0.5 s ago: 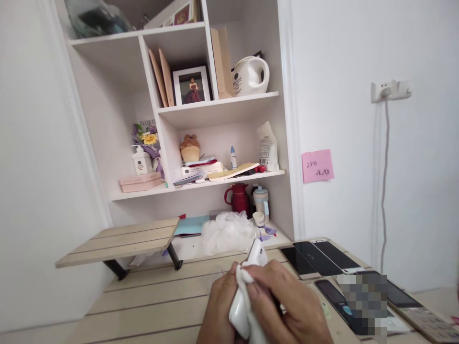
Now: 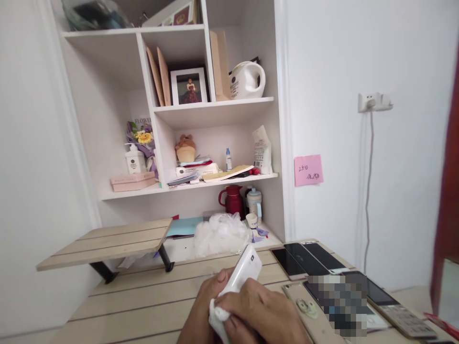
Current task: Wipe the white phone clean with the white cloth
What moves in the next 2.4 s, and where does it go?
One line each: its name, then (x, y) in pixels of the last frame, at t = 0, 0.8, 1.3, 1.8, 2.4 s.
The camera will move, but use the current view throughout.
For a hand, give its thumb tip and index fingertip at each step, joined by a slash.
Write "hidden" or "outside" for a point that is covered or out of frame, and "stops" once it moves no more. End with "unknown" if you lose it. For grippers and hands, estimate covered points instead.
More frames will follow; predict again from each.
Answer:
white smartphone: (237, 285) (236, 285) (234, 308) (228, 284) (215, 275)
white cloth: (218, 317) (218, 321) (257, 319) (213, 320) (221, 306)
left hand: (223, 270)/(240, 278) (220, 269)/(233, 283) (228, 269)/(244, 299) (218, 275)/(227, 281) (208, 267)/(214, 272)
right hand: (236, 314)/(218, 310) (231, 320)/(213, 315) (253, 281)/(243, 270) (228, 326)/(210, 324) (234, 317)/(223, 314)

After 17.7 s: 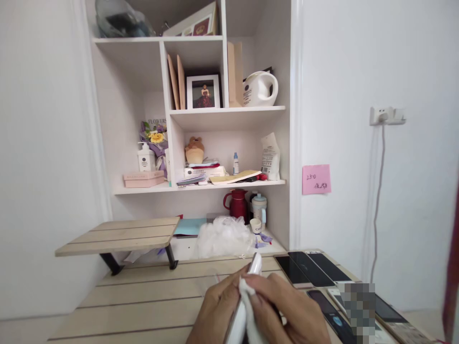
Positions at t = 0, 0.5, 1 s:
white cloth: hidden (258, 311) (250, 319)
left hand: (241, 285)/(252, 277) (245, 275)/(258, 277) (235, 275)/(251, 286)

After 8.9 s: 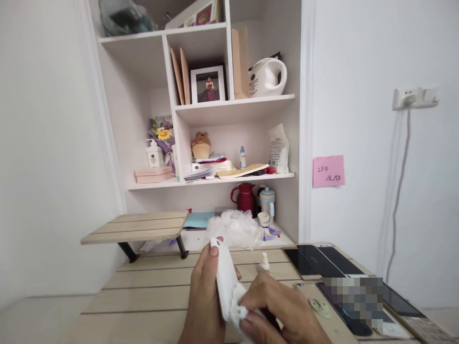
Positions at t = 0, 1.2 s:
white smartphone: (227, 281) (240, 297)
left hand: (219, 248)/(226, 246) (242, 261)/(253, 265)

